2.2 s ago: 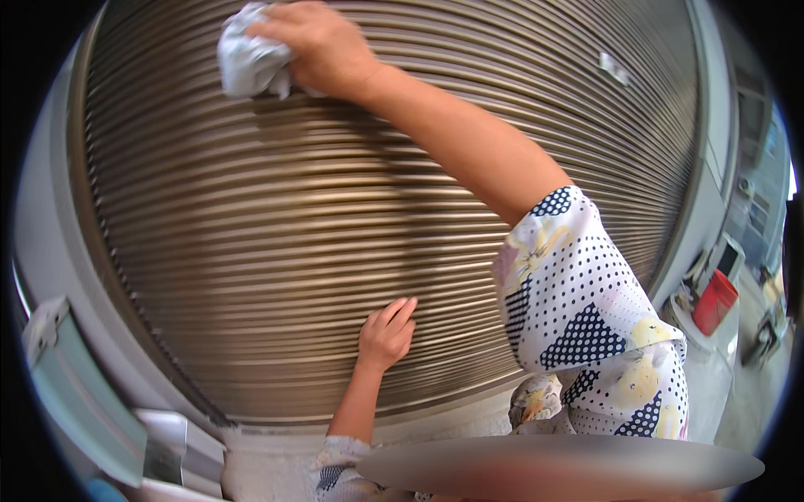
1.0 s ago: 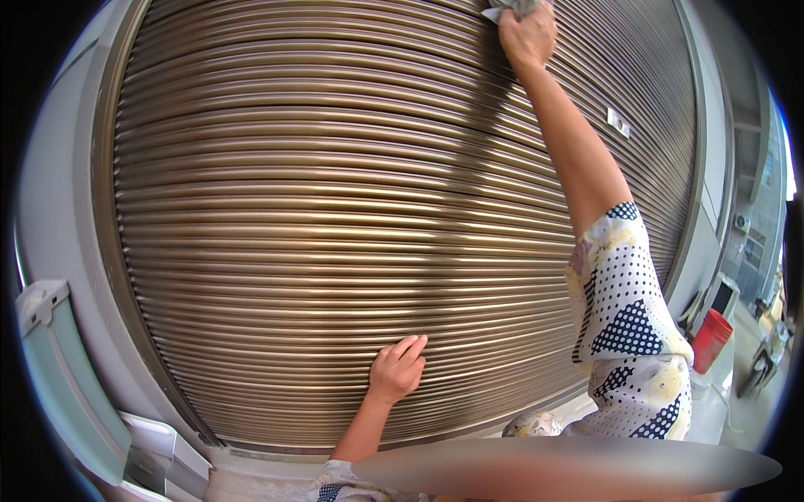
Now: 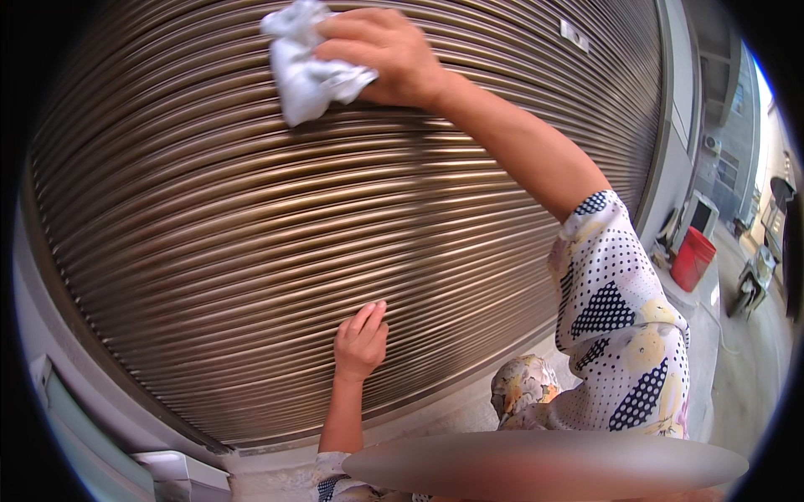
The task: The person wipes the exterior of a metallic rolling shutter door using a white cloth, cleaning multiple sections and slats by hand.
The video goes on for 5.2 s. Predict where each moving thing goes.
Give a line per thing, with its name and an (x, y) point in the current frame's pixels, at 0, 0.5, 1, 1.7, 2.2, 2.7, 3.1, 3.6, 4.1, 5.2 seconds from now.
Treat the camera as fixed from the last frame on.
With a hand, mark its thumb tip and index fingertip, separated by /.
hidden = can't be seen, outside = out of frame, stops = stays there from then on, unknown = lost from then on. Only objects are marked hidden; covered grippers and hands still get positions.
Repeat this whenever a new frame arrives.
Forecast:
white cloth: (312, 63) (594, 102) (513, 74) (564, 95) (548, 101) (533, 40) (575, 157) (588, 240) (550, 223) (593, 240)
left hand: (378, 326)/(382, 324) (337, 350)/(343, 347) (330, 348)/(341, 346) (341, 351)/(350, 347) (340, 347)/(348, 346) (324, 356)/(333, 348) (303, 366)/(311, 359) (313, 354)/(323, 346) (320, 345)/(330, 338) (280, 367)/(285, 358)
right hand: (333, 76)/(316, 52) (582, 99)/(598, 102) (524, 72)/(543, 52) (556, 100)/(572, 83) (553, 77)/(576, 66) (536, 52)/(566, 28) (604, 130)/(610, 137) (585, 228)/(590, 233) (528, 227)/(543, 219) (589, 231)/(595, 230)

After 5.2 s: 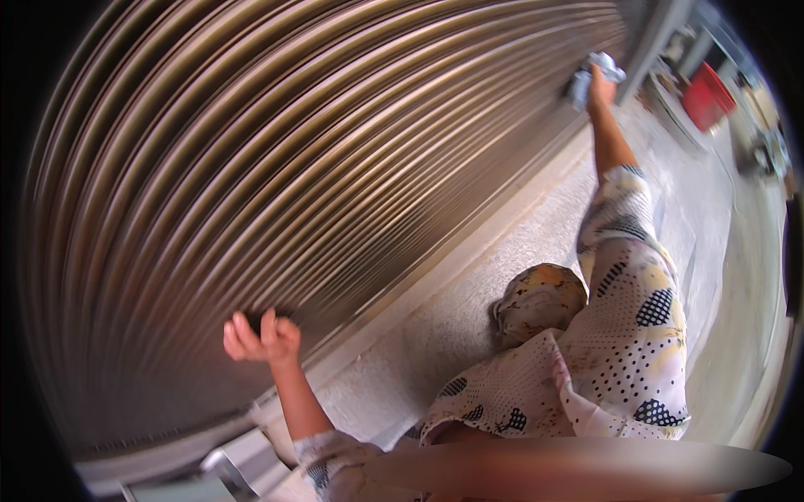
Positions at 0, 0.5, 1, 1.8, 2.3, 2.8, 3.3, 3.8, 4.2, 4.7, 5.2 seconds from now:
white cloth: (597, 75) (527, 148) (357, 260) (397, 284) (379, 282) (432, 221) (316, 297) (207, 357) (187, 385) (263, 264) (201, 353)
left hand: (266, 318)/(266, 308) (303, 280)/(308, 266) (307, 270)/(309, 272) (406, 292)/(355, 263) (375, 284)/(343, 259) (442, 239)/(444, 234) (318, 309)/(319, 309) (202, 364)/(195, 368) (179, 379)/(170, 396) (274, 269)/(257, 274) (201, 350)/(186, 356)
right hand: (592, 65)/(599, 65) (522, 125)/(519, 120) (341, 243)/(328, 239) (384, 278)/(373, 284) (384, 290)/(375, 294) (418, 318)/(417, 329) (436, 309)/(434, 319) (448, 298)/(448, 302) (455, 297)/(457, 302) (451, 310)/(454, 312) (461, 300)/(464, 299)

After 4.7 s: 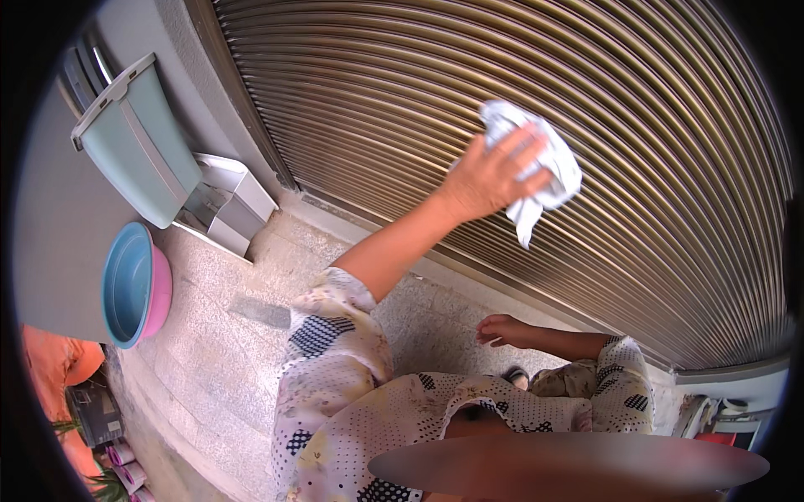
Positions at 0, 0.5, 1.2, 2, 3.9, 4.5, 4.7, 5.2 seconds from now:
white cloth: (535, 161) (355, 109) (292, 151) (299, 176) (544, 250) (639, 134) (529, 60) outside
left hand: (524, 170)/(533, 160) (356, 109)/(347, 93) (292, 140)/(279, 136) (304, 167)/(300, 174) (523, 269)/(531, 222) (552, 199)/(577, 186) (543, 204)/(562, 191) (386, 144)/(368, 132)
right hand: (479, 325)/(474, 329) (486, 329)/(482, 331) (493, 348)/(490, 342) (504, 357)/(502, 354) (530, 268)/(545, 225) (617, 149)/(645, 114) (515, 84)/(506, 34) (266, 39)/outside

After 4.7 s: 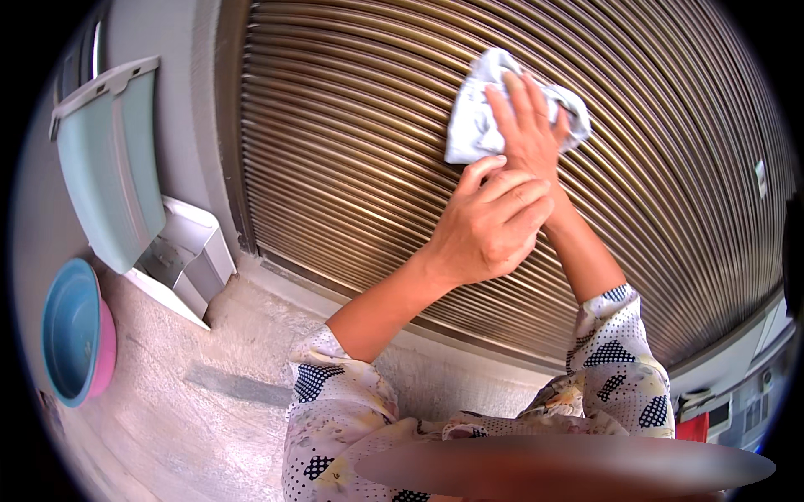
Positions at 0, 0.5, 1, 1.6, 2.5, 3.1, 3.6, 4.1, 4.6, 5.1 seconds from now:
white cloth: (505, 110) (285, 17) (418, 56) (681, 241) outside outside (545, 19) (674, 229) (569, 104) (668, 279)
left hand: (532, 219)/(549, 202) (431, 152)/(435, 130) (422, 181)/(435, 167) (392, 201)/(396, 175) (429, 208)/(433, 181) (429, 208)/(434, 182) (399, 196)/(406, 171) (350, 191)/(350, 164) (361, 183)/(359, 151) (336, 178)/(335, 148)
right hand: (492, 132)/(489, 89) (278, 70)/outside (393, 115)/(381, 76) (677, 227)/(702, 222) outside (272, 8)/outside (531, 52)/(531, 2) (686, 185)/(706, 190) (524, 135)/(541, 104) (676, 251)/(695, 258)

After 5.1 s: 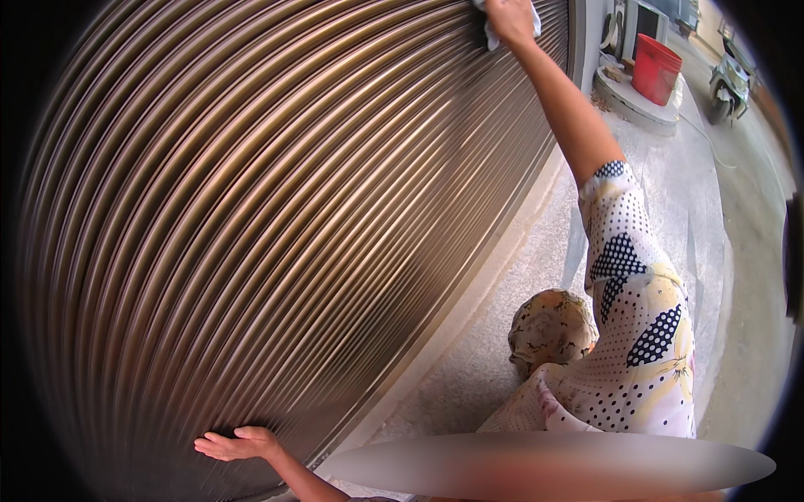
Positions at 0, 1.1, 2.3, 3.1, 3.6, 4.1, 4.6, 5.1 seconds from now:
white cloth: (505, 19) (264, 245) (525, 78) (373, 232) (269, 390) (363, 305) (469, 154) (522, 142)
left hand: (233, 432)/(203, 432) (239, 395)/(208, 394) (214, 461)/(185, 463) (242, 420)/(209, 416) outside/(152, 449) (207, 495)/(185, 404) (279, 395)/(275, 391) (266, 414)/(265, 409)
right hand: outside (276, 305)/(253, 293) (523, 55)/(535, 49) (378, 281)/(347, 272) (288, 408)/(273, 422) (382, 312)/(361, 340) (467, 196)/(460, 174) (521, 129)/(527, 127)

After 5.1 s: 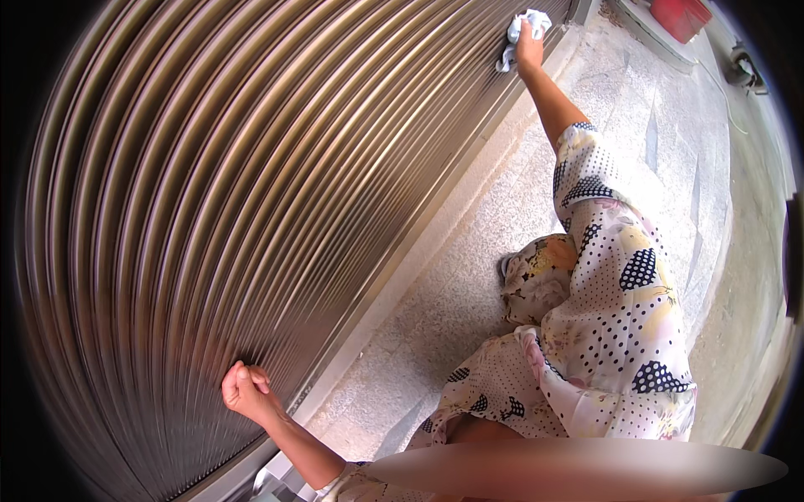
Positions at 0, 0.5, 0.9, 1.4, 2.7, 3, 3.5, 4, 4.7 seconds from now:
white cloth: (524, 35) (467, 146) (385, 230) (448, 30) outside outside (508, 52) (553, 22) (453, 160)
left hand: (238, 366)/(235, 361) (247, 326)/(243, 322) (268, 311)/(263, 304) (295, 304)/(291, 299) (376, 362)/(378, 353) (384, 394)/(383, 385) (380, 373)/(379, 361) (379, 383)/(378, 372) (394, 385)/(394, 369)
right hand: (523, 20)/(531, 19) (474, 115)/(453, 126) (383, 187)/(360, 209) outside outside outside (477, 64)/(499, 38) outside (452, 133)/(467, 138)

